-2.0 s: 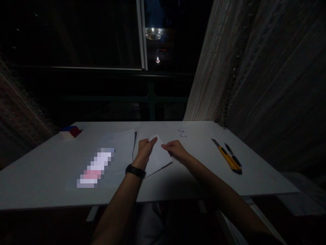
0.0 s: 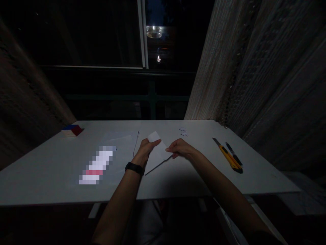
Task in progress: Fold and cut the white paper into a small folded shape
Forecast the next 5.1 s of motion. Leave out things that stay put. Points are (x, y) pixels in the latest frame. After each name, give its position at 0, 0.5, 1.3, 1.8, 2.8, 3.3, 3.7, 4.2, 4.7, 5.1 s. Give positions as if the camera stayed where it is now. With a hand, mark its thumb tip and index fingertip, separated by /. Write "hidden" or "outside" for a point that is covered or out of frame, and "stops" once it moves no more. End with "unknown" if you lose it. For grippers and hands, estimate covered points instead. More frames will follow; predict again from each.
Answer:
folded white paper: (156, 152) (157, 155) (161, 144) (160, 146) (161, 148) (162, 149) (166, 143) (167, 148) (166, 142) (167, 140)
left hand: (162, 141)/(160, 140) (156, 138)/(152, 136) (167, 148)/(165, 146) (163, 139)/(158, 144) (164, 141)/(157, 148) (165, 142)/(158, 148) (163, 141)/(165, 139) (167, 142)/(166, 145) (162, 141)/(166, 138) (160, 140)/(166, 138)
right hand: (165, 151)/(169, 151) (165, 151)/(166, 151) (168, 149)/(172, 149) (166, 149)/(171, 149) (165, 147)/(171, 148) (166, 144)/(171, 146) (169, 141)/(173, 142) (170, 140)/(176, 143) (172, 138)/(172, 138) (172, 138)/(173, 138)

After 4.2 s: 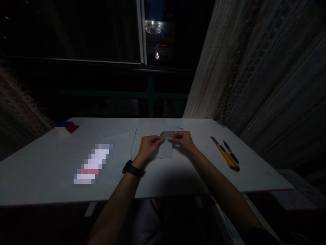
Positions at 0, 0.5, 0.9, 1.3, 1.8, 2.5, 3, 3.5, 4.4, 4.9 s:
folded white paper: (165, 146) (164, 140) (165, 138) (167, 147) (163, 149) (164, 153) (163, 155) (159, 148) (157, 149) (154, 147)
left hand: (165, 140)/(164, 143) (160, 139)/(164, 136) (158, 139)/(164, 136) (167, 141)/(165, 144) (165, 139)/(160, 145) (166, 145)/(162, 148) (167, 146)/(162, 149) (163, 139)/(159, 144) (160, 138)/(156, 142) (156, 137)/(152, 140)
right hand: (168, 139)/(174, 141) (170, 136)/(170, 137) (171, 136)/(171, 136) (174, 129)/(174, 134) (168, 133)/(171, 140) (170, 132)/(173, 138) (172, 130)/(176, 138) (166, 135)/(171, 141) (163, 141)/(167, 148) (162, 140)/(166, 149)

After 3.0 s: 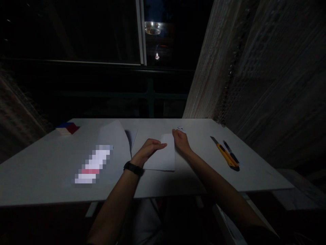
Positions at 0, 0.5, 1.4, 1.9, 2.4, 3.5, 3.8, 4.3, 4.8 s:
folded white paper: (163, 154) (160, 148) (157, 149) (155, 147) (154, 148) (153, 149) (153, 150) (152, 150) (156, 146)
left hand: (167, 146)/(162, 149) (163, 139)/(159, 144) (160, 138)/(156, 142) (156, 137)/(152, 140) (156, 141)/(154, 142) (157, 139)/(155, 139) (158, 141)/(156, 140) (158, 140)/(157, 140) (153, 142)/(154, 138)
right hand: (172, 130)/(176, 138) (166, 135)/(171, 141) (163, 141)/(167, 148) (163, 140)/(166, 149) (162, 142)/(166, 148) (161, 146)/(168, 153) (163, 141)/(170, 153) (162, 146)/(167, 152) (165, 139)/(167, 145)

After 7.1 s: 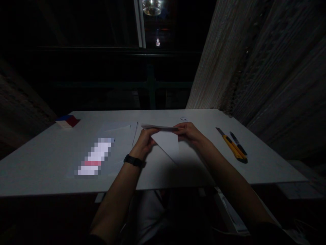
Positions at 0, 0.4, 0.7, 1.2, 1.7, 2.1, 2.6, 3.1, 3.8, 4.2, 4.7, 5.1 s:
folded white paper: (165, 138) (166, 138) (166, 138) (166, 137) (160, 136) (155, 138) (154, 139) (154, 142) (166, 127) (168, 130) stops
left hand: (160, 131)/(159, 127) (159, 131)/(159, 126) (159, 131)/(158, 126) (156, 128)/(156, 124) (152, 120)/(159, 122) (160, 130)/(163, 130) (163, 132)/(165, 133) (165, 133)/(164, 136) (164, 134)/(163, 127) (165, 135)/(168, 133) (167, 136)/(171, 133) (167, 137)/(172, 133)
right hand: (174, 134)/(172, 130) (175, 132)/(172, 128) (176, 131)/(173, 128) (176, 127)/(173, 123) (172, 132)/(166, 128) (169, 130)/(165, 127) (165, 134)/(165, 131) (169, 137)/(167, 139) (175, 128)/(174, 128) (174, 131)/(173, 132) (171, 134)/(171, 134) (171, 134)/(170, 131)

